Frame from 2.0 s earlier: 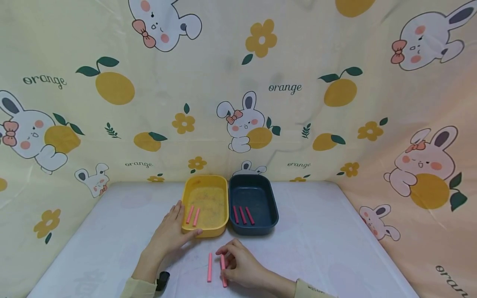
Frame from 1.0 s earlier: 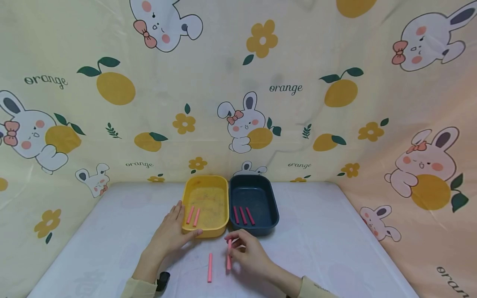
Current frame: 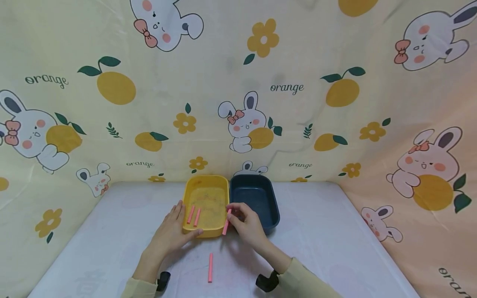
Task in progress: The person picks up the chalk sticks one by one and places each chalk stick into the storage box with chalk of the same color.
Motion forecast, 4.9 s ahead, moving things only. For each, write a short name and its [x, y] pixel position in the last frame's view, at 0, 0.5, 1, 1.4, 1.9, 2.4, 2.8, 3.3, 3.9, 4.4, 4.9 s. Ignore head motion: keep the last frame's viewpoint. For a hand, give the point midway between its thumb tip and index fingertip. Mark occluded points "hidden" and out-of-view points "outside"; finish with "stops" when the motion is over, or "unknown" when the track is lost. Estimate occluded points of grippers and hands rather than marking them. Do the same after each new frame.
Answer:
pink chalk stick: [227, 222] [219, 217] [211, 217] [205, 218] [203, 217] [205, 216] [203, 219] stops
right hand: [231, 211] [224, 207] [215, 209] [209, 209] [208, 209] [209, 207] [209, 209] [208, 211] [208, 210] stops

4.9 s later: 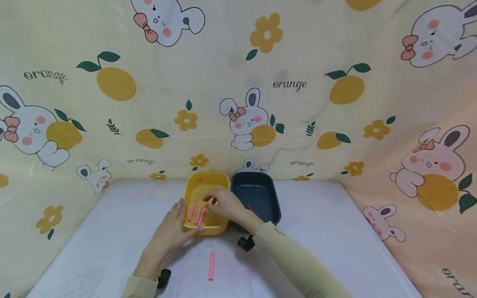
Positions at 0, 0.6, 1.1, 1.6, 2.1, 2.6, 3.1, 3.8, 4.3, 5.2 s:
pink chalk stick: [211, 266] [211, 266] [211, 266] [211, 266] [211, 265] [211, 266] [210, 268] [209, 268] [212, 258] [214, 226]
right hand: [209, 204] [215, 213] [218, 234] [213, 261] [212, 265] [210, 262] [209, 263] [209, 261] [213, 249] [218, 216]

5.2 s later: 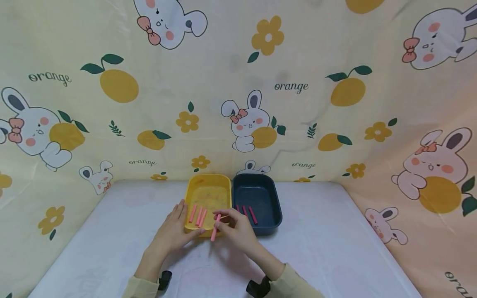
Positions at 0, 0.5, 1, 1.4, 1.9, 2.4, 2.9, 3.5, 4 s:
pink chalk stick: [215, 228] [214, 213] [210, 212] [208, 216] [205, 217] stops
right hand: [219, 218] [218, 205] [213, 204] [211, 209] stops

